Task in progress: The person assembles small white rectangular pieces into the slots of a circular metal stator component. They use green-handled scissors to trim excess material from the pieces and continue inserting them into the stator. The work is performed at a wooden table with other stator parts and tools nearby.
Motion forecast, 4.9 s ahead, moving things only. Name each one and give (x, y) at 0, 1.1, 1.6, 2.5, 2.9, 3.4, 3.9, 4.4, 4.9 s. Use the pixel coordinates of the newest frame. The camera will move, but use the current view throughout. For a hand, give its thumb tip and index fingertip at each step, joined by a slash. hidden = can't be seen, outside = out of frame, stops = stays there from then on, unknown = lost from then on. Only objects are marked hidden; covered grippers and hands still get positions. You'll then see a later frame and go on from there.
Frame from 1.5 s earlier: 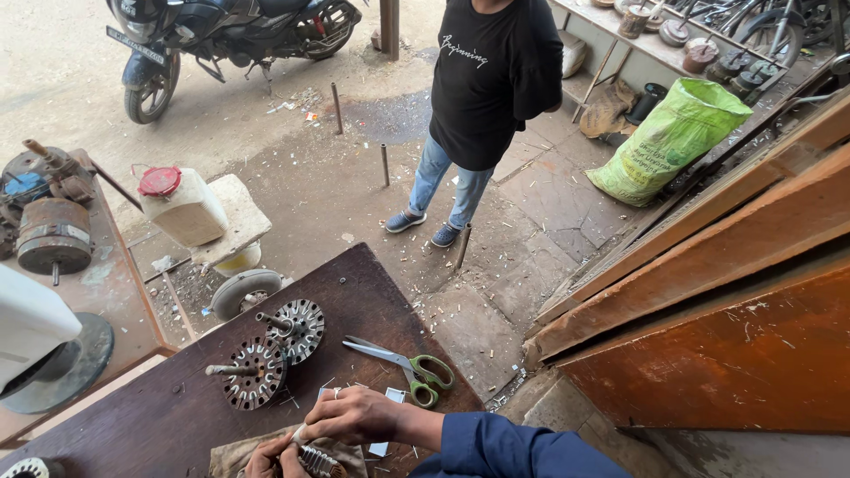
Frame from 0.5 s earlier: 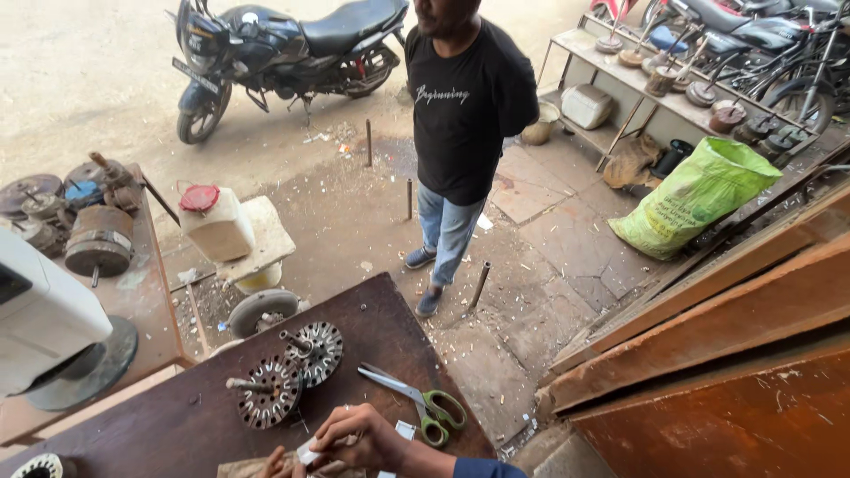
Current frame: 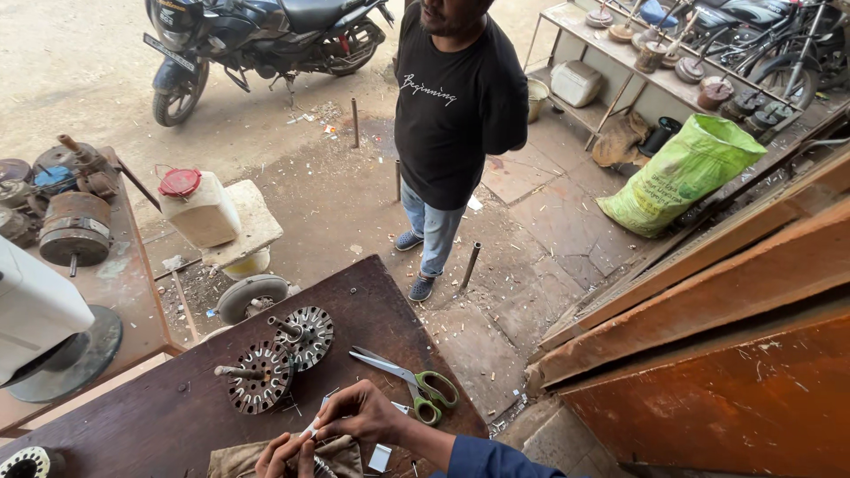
copper-wound stator ring with white slot liners: (316, 467) (322, 455) (320, 460) (323, 463) (319, 449) (319, 446) (318, 453) stops
left hand: (307, 438)/(300, 434) (310, 429)/(308, 427) (286, 440)/(260, 436) (295, 455)/(288, 436) (302, 446)/(289, 424) (310, 444)/(301, 422) (310, 452)/(300, 428) (312, 457)/(304, 432) (311, 459)/(302, 435)
right hand: (323, 436)/(322, 429) (332, 431)/(330, 419) (351, 442)/(359, 432) (352, 443)/(363, 430) (349, 434)/(362, 422) (344, 435)/(357, 429) (349, 447)/(353, 435) stops

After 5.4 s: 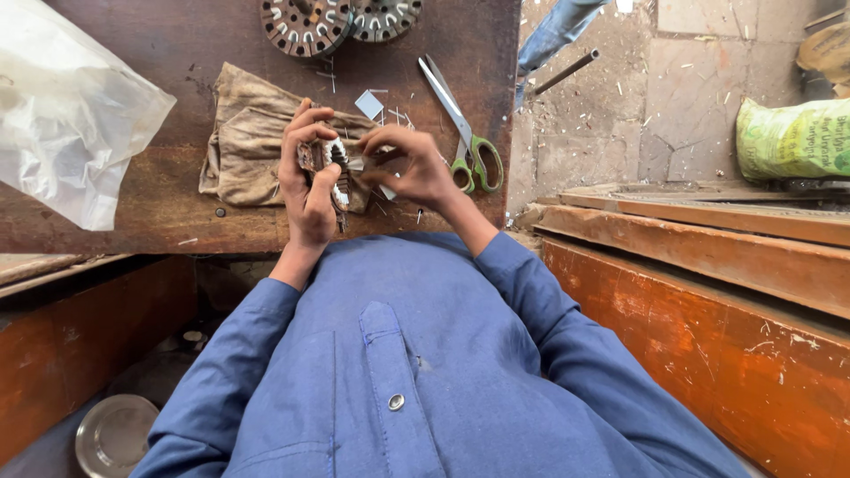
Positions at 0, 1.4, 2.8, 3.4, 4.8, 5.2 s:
copper-wound stator ring with white slot liners: (332, 170) (329, 165) (334, 138) (335, 157) (332, 171) (328, 171)
left hand: (327, 170)/(330, 138) (300, 148)/(320, 127) (325, 86)/(313, 99) (329, 129)/(319, 129) (322, 149)/(325, 157) (307, 128)/(314, 118)
right hand: (365, 175)/(365, 154) (360, 177)/(362, 174) (339, 182)/(354, 158) (352, 197)/(346, 143) (376, 107)/(369, 80) (375, 105)/(358, 80)

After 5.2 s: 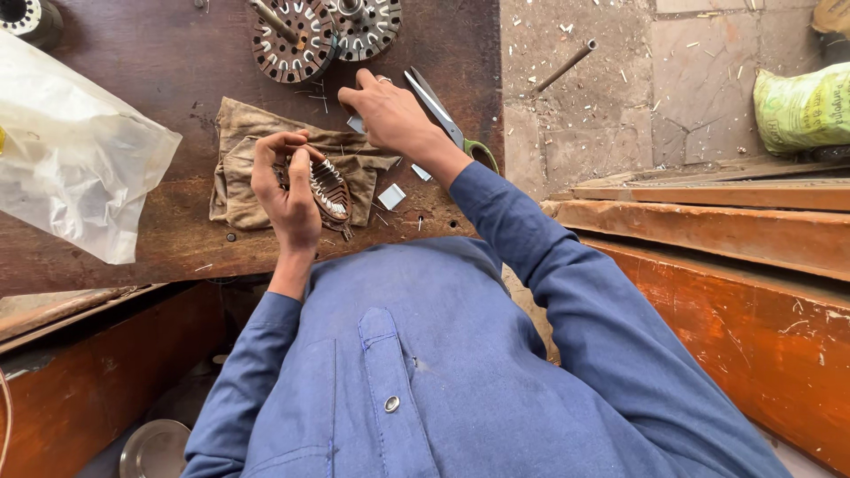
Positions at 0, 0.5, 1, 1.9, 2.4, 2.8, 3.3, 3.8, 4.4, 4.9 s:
small white insulation paper piece: (356, 123) (332, 132) (332, 145) (334, 136) (329, 146) (335, 149) (347, 166) (349, 184) (345, 186) (342, 189)
left hand: (300, 152)/(305, 142) (310, 132)/(322, 129) (316, 141)/(320, 127) (318, 142)/(319, 127) (313, 147)/(316, 139) (318, 150)/(320, 145) (294, 142)/(291, 126) (284, 150)/(284, 134) (287, 152)/(286, 134) (298, 154)/(297, 138)
right hand: (370, 124)/(350, 103) (350, 137)/(349, 132) (344, 147)/(343, 147) (353, 137)/(341, 129) (355, 162)/(337, 149) (345, 165)/(341, 155) (355, 174)/(356, 170) (349, 187)/(355, 185) (348, 201)/(350, 191) (347, 192)/(350, 172)

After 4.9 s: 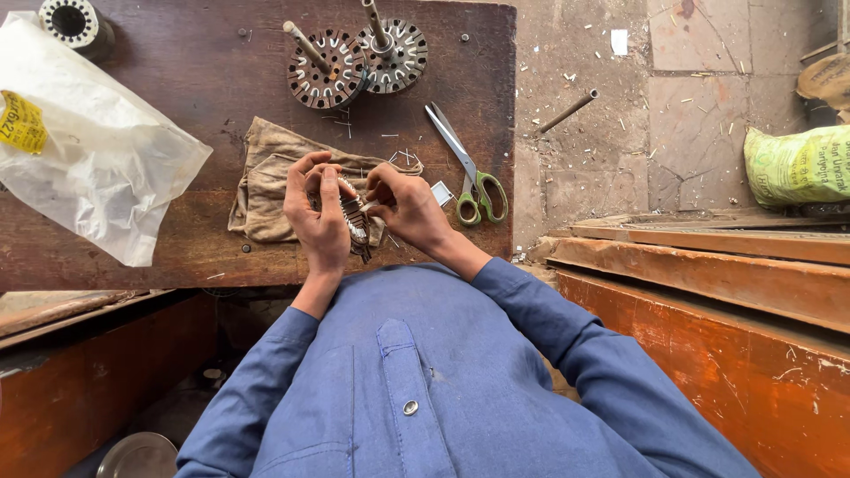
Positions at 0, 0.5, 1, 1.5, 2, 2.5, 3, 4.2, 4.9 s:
copper-wound stator ring with white slot liners: (349, 212) (346, 209) (348, 212) (350, 213) (349, 187) (369, 186) (351, 199) (323, 198) (318, 198)
small white insulation paper piece: (441, 193) (441, 193) (441, 193) (441, 193) (441, 193) (441, 193) (441, 193) (447, 194) (449, 171)
left hand: (329, 172)/(330, 157) (324, 172)/(325, 157) (325, 177)/(327, 164) (313, 178)/(322, 166) (304, 130)/(321, 126) (358, 134)/(355, 134) (293, 146)/(309, 166) (298, 150)/(297, 145) (431, 167)/(433, 154)
right hand: (368, 211)/(373, 192) (367, 210)/(373, 175) (364, 209)/(378, 195) (375, 227)/(366, 203) (368, 255)/(361, 183) (357, 220)/(369, 182) (381, 225)/(382, 188) (446, 186)/(447, 177) (456, 159)/(452, 158)

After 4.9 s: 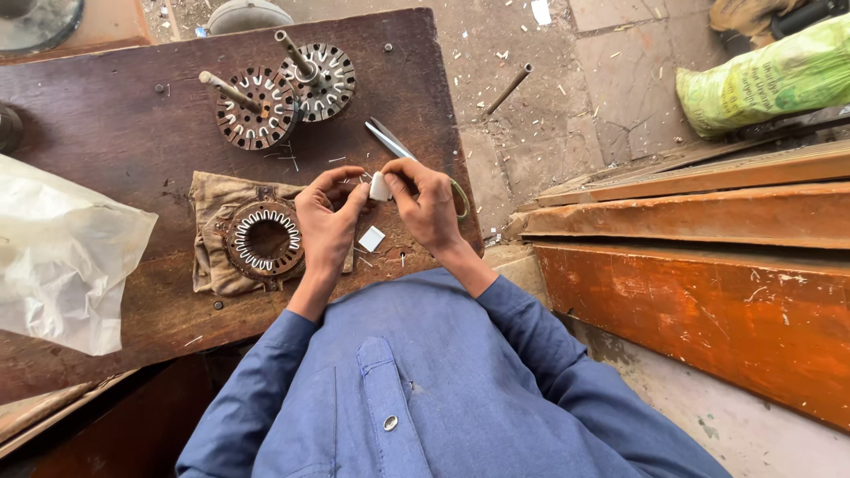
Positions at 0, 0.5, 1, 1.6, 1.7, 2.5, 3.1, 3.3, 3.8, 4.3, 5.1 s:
green-handled scissors: (401, 150) (401, 150) (401, 150) (407, 190) (407, 189) (352, 227) (346, 216) (351, 217) (367, 216) (373, 215) (382, 215)
small white insulation paper piece: (380, 186) (382, 180) (384, 180) (407, 251) (397, 258) (334, 151) (321, 139) stops
left hand: (365, 185)/(364, 171) (374, 193)/(372, 180) (369, 190)/(370, 175) (410, 245)/(416, 249) (399, 248)/(406, 253) (342, 149)/(345, 128) (314, 129)/(331, 106) (330, 135)/(331, 107) (327, 138)/(317, 107) stops
right hand: (387, 172)/(382, 171) (390, 173)/(385, 175) (393, 173)/(388, 173) (435, 218)/(448, 200) (426, 220)/(442, 199) (427, 272)/(383, 239) (407, 254)/(384, 246) (405, 256)/(385, 245) (390, 263)/(389, 245) (385, 263)/(391, 247) (380, 263)/(393, 244)

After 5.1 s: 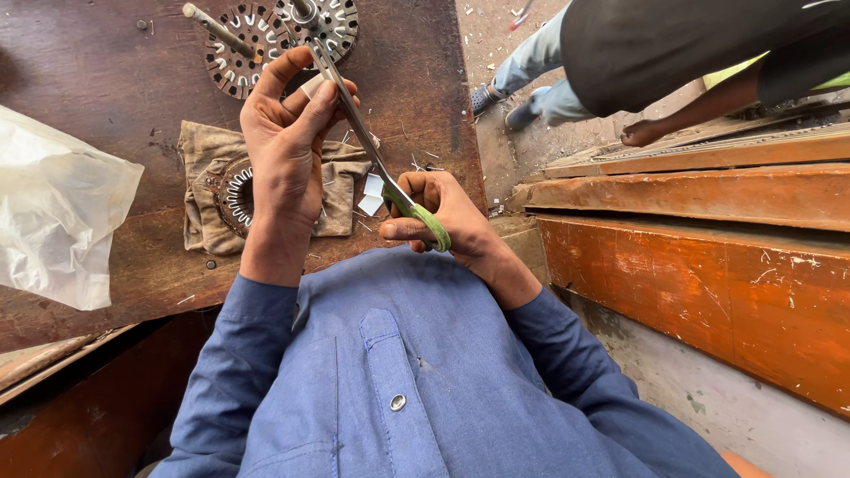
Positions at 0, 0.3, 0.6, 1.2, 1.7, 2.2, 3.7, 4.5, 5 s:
green-handled scissors: (385, 178) (383, 179) (385, 176) (408, 195) (475, 142) (475, 146) (425, 183) (401, 208) (398, 205)
small white insulation paper piece: (315, 88) (312, 86) (321, 95) (373, 130) (402, 149) (400, 158) (362, 92) (321, 120) (321, 114)
left hand: (330, 88)/(312, 53) (330, 87)/(326, 64) (333, 90)/(339, 76) (338, 79)/(341, 65) (396, 165)/(399, 141) (401, 190)/(412, 161) (355, 102)/(364, 76) (329, 122)/(331, 94) (324, 116)/(322, 95)
right hand: (383, 232)/(397, 213) (384, 232)/(397, 217) (392, 230)/(397, 214) (377, 223)/(401, 206) (444, 177)/(466, 174) (450, 179)/(467, 178) (453, 259)/(427, 227) (429, 267)/(407, 244) (410, 265)/(410, 242)

